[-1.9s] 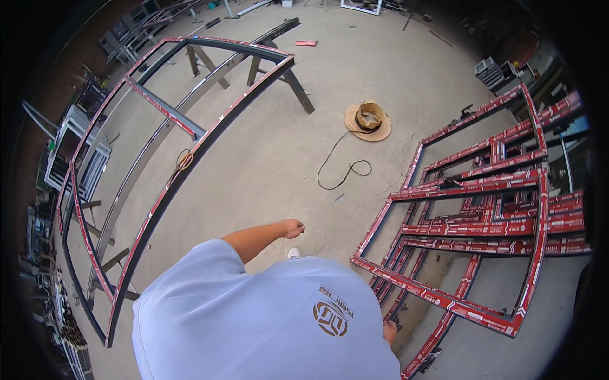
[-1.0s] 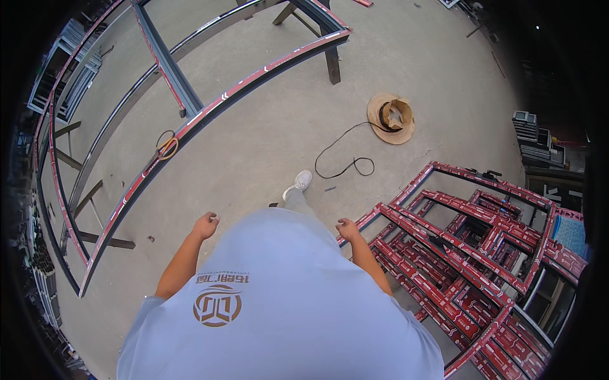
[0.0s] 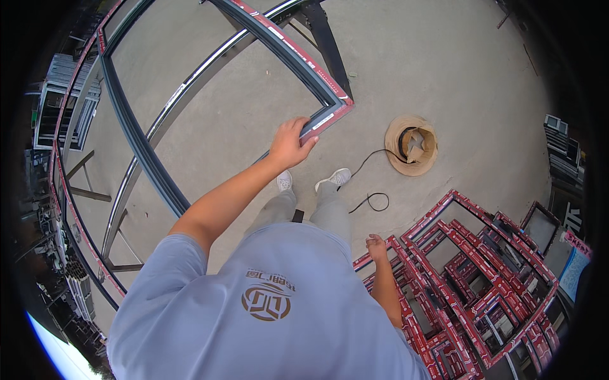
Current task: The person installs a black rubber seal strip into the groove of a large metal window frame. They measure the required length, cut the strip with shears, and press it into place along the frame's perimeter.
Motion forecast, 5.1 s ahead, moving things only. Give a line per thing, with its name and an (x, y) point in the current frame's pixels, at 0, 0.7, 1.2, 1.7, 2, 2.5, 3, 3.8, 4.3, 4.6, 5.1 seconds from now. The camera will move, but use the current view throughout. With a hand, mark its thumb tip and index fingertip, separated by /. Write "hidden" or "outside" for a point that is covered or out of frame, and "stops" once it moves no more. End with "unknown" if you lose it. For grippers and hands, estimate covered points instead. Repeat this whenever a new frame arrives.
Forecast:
long black rubber seal strip: (366, 198) (366, 198) (375, 149) (404, 181) (457, 153) (502, 150) (483, 158) (576, 214) outside outside outside
left hand: (314, 138)/(307, 118) (280, 141)/(269, 126) (303, 127)/(282, 111) (293, 133)/(277, 114) (300, 130)/(286, 113) (317, 126)/(305, 109) (361, 163)/(359, 136) (262, 252)/(260, 234) (289, 285)/(279, 263) (307, 278)/(291, 262) (304, 273)/(304, 270)
right hand: (366, 240)/(367, 235) (371, 168)/(374, 166) (368, 152)/(368, 155) (399, 187)/(399, 189) (440, 161)/(439, 160) (449, 153)/(448, 150) (405, 165)/(406, 159) unknown

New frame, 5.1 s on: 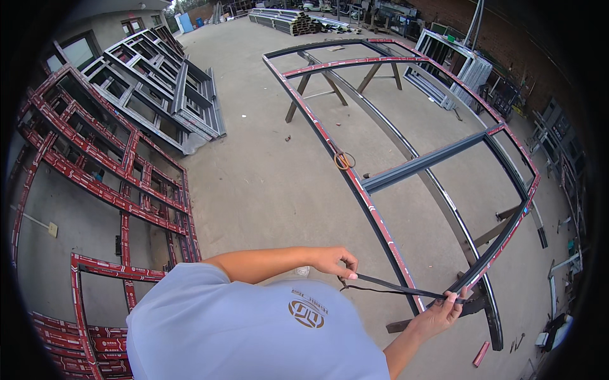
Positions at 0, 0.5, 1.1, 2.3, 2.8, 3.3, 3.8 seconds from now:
long black rubber seal strip: (395, 286) (366, 283) (377, 267) (334, 233) (315, 233) (295, 225) (266, 209)
left hand: (354, 279)/(347, 278) (335, 262)/(326, 264) (375, 286)/(369, 288) (321, 215)/(326, 218) (299, 206)/(306, 210) (273, 194)/(283, 195) (250, 178)/(260, 180)
right hand: (455, 296)/(453, 297) (451, 330)/(452, 330) (370, 286)/(386, 264) (370, 267)/(368, 269) (360, 275)/(358, 276) (360, 297)/(360, 298) (356, 324)/(357, 325)

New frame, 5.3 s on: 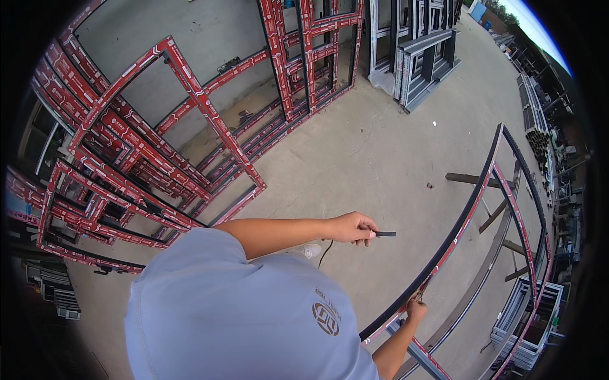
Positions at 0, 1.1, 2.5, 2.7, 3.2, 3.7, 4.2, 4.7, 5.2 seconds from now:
long black rubber seal strip: (381, 234) (346, 338) (324, 338) (329, 346) (342, 369) outside (303, 360) (294, 358) (295, 360)
shears with tan loop handles: (419, 294) (330, 365) (313, 374) (312, 371) outside (243, 378) (202, 364) (210, 366) hidden
left hand: (372, 237)/(377, 236) (344, 339)/(342, 336) (324, 345)/(323, 338) (325, 348)/(323, 345) (340, 369)/(341, 363) outside/(320, 378) outside (285, 376)/(286, 375) (283, 377)/(284, 375)
right hand: (412, 302)/(416, 303) (318, 354)/(316, 359) (307, 362)/(299, 367) (310, 356)/(299, 363) (296, 365)/(282, 366) (242, 362)/(228, 357) (208, 357)/(194, 350) (204, 352)/(196, 348) unknown

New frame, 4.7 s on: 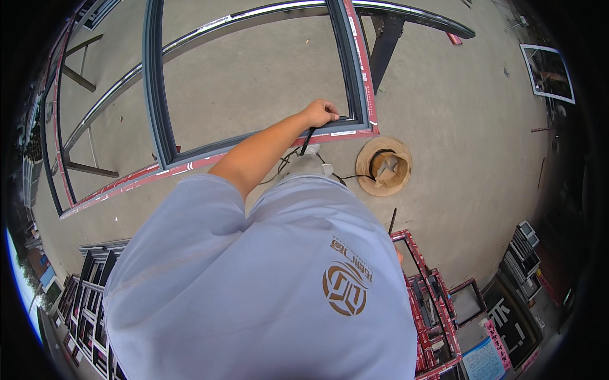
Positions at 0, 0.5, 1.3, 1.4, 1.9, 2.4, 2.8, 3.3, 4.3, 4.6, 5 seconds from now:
long black rubber seal strip: (307, 141) (308, 137) (309, 139) (310, 140) (311, 139) (314, 138) (313, 138) (311, 139) (309, 139) (277, 154) (232, 178)
shears with tan loop handles: (392, 224) hidden hidden hidden hidden hidden hidden hidden (398, 213) (387, 218) (364, 199)
left hand: (337, 118)/(336, 116) (339, 119)/(338, 118) (339, 121)/(333, 119) (339, 121)/(333, 119) (338, 121)/(331, 120) (333, 122)/(326, 120) (331, 122)/(325, 120) (325, 122)/(321, 119) (316, 156)/(309, 157) (281, 164)/(276, 165) (229, 190)/(224, 188)

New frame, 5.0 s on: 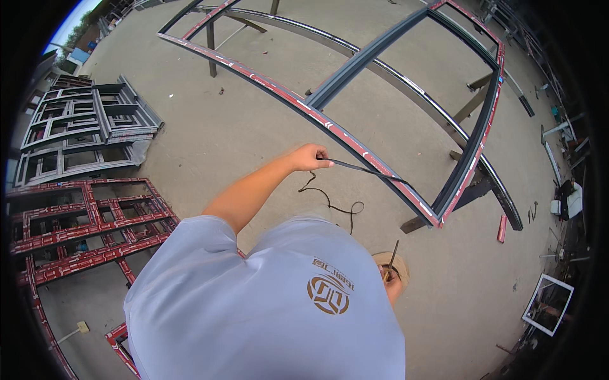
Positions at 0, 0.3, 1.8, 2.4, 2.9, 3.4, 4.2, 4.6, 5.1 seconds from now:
long black rubber seal strip: (341, 163) (313, 148) (311, 108) (318, 115) (315, 117) (314, 118) (314, 117) (313, 113) (318, 100)
shears with tan loop handles: (390, 266) hidden (375, 190) (328, 168) (305, 140) (300, 136) (303, 133) (311, 132) (307, 95)
left hand: (331, 166)/(325, 163) (302, 148)/(296, 144) (306, 107)/(301, 106) (312, 112)/(309, 111) (312, 115)/(303, 113) (312, 115)/(304, 114) (312, 115)/(303, 114) (315, 112)/(305, 115) (315, 86)/(314, 95)
right hand: (380, 268)/(383, 278) (377, 231)/(383, 243) (363, 190)/(369, 202) (320, 160)/(318, 177) (301, 127)/(292, 151) (297, 125)/(288, 149) (299, 124)/(290, 146) (302, 123)/(299, 143) (317, 106)/(325, 113)

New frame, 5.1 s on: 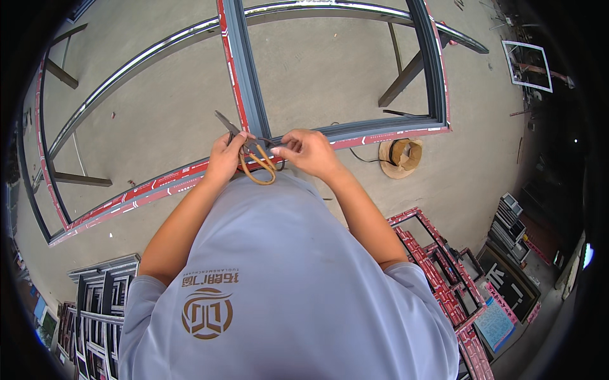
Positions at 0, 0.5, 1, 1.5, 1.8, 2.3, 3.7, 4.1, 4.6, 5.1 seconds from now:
long black rubber seal strip: (266, 142) (228, 195) (258, 234) (301, 250) (310, 251) (305, 246) stops
cut piece of black rubber seal: (400, 113) (376, 113) (398, 101) (313, 117) (289, 133) (283, 137) (274, 138) (276, 139) (293, 137) (299, 134)
shears with tan loop handles: (249, 150) (214, 186) (230, 245) (282, 277) (291, 277) (287, 275) (279, 280) (277, 277) (280, 280) (277, 276)
left hand: (244, 132)/(253, 139) (194, 175)/(206, 173) (206, 248)/(215, 235) (262, 287)/(267, 275) (273, 286)/(278, 275) (268, 283)/(273, 272) (258, 284)/(264, 275) (254, 286)/(262, 274) (258, 286)/(264, 274) (256, 279)/(262, 268)
right hand: (277, 152)/(288, 145) (393, 112)/(400, 107) (354, 103)/(357, 100) (301, 117)/(300, 114) (284, 127)/(282, 125) (276, 133)/(279, 128) (260, 141)/(265, 132) (261, 142)/(270, 135) (278, 140)/(286, 132) (283, 137)/(292, 129)

